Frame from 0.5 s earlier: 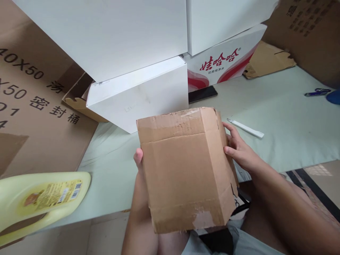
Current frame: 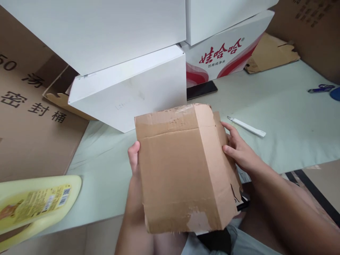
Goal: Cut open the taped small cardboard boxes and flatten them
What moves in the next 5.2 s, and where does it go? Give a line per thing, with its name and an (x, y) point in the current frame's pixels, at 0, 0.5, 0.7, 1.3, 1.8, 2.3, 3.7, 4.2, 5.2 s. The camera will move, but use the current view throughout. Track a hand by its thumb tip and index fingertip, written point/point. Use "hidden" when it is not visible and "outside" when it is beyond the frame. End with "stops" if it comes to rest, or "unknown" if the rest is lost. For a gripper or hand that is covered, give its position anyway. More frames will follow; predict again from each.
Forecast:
worn brown cardboard box: (186, 169) (184, 163) (182, 157) (210, 159) (226, 168) (224, 154) (273, 58) stops
right hand: (220, 145)/(218, 123) (208, 146)/(227, 119) (220, 144)/(234, 116) unknown

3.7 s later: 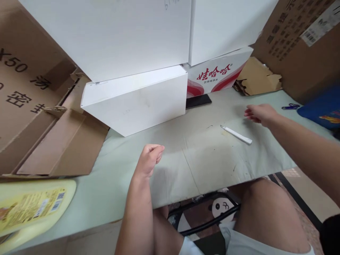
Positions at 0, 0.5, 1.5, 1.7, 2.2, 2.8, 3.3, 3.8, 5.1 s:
small taped cardboard box: (59, 144) (59, 144) (59, 144) (59, 144) (56, 151) (152, 166) (176, 180) (181, 173) (177, 170)
left hand: (168, 148)/(151, 158) (142, 152)/(126, 171) outside outside outside outside (159, 157)/(159, 135) (155, 154)/(151, 133) (168, 147)/(174, 137)
right hand: (245, 97)/(243, 104) (163, 155)/(182, 160) outside outside (11, 171)/(54, 162) (153, 205)/(170, 201) (203, 210)/(206, 204) (207, 211)/(210, 189) (197, 165)/(192, 160)

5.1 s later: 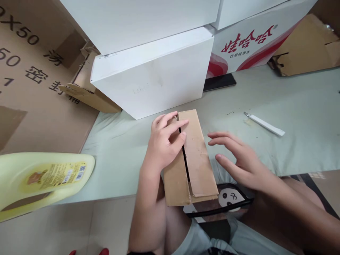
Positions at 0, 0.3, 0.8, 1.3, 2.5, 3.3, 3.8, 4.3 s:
small taped cardboard box: (189, 157) (186, 157) (188, 157) (192, 157) (194, 158) (195, 158) (195, 151) (198, 140)
left hand: (181, 132)/(188, 121) (177, 130)/(181, 120) (177, 131)/(181, 120) (181, 132)/(185, 122) (182, 131)/(187, 121) (181, 129)/(186, 121) (175, 125)/(172, 114) (158, 127)/(162, 134)
right hand: (215, 153)/(208, 148) (206, 161)/(198, 150) (213, 147)/(209, 139) (217, 141)/(215, 135) (207, 173)/(194, 162) (206, 187)/(192, 159) (214, 181)/(208, 154) (243, 140)/(242, 138)

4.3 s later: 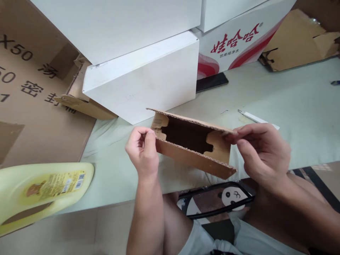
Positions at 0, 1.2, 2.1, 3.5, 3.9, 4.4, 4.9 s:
left hand: (151, 132)/(155, 139) (149, 144)/(150, 136) (158, 157)/(159, 151) (153, 150)/(162, 146) (144, 134)/(160, 142) (147, 139)/(152, 145) (156, 137)/(140, 158)
right hand: (235, 139)/(233, 137) (220, 146)/(218, 138) (221, 145)/(216, 143) (224, 142)/(216, 145) stops

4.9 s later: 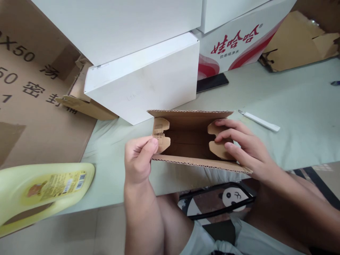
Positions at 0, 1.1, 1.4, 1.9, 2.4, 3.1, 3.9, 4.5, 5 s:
left hand: (157, 138)/(141, 159) (158, 133)/(140, 156) (156, 132)/(138, 157) (155, 131)/(141, 156) (151, 129)/(141, 153) (151, 131)/(141, 154) stops
right hand: (225, 142)/(217, 146) (223, 142)/(216, 147) (225, 141)/(216, 147) (223, 140)/(217, 144) (240, 149)/(215, 146) (236, 148)/(214, 147) (227, 146)/(214, 147) stops

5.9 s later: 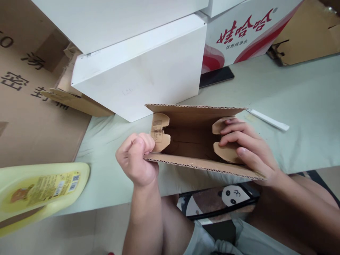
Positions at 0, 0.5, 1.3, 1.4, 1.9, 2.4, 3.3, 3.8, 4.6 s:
small taped cardboard box: (195, 140) (195, 139) (192, 142) (192, 147) (196, 148) (199, 138) (199, 116) (212, 132) (199, 151)
white utility knife: (268, 120) (268, 120) (268, 120) (268, 120) (268, 120) (268, 120) (268, 120) (268, 120) (256, 118)
left hand: (146, 132)/(139, 161) (147, 133)/(138, 161) (146, 137)/(147, 116) (142, 135)/(137, 120) (155, 135)/(155, 135) (167, 147)/(169, 134) (153, 125)/(170, 132) (185, 141)/(180, 145) (181, 137)/(185, 126)
right hand: (234, 148)/(220, 149) (235, 148)/(220, 150) (236, 152)/(226, 158) (237, 153)/(227, 159) (298, 169)/(252, 155) (222, 145)/(232, 126) (267, 154)/(268, 113) (230, 167)/(214, 147) (253, 124)/(250, 114)

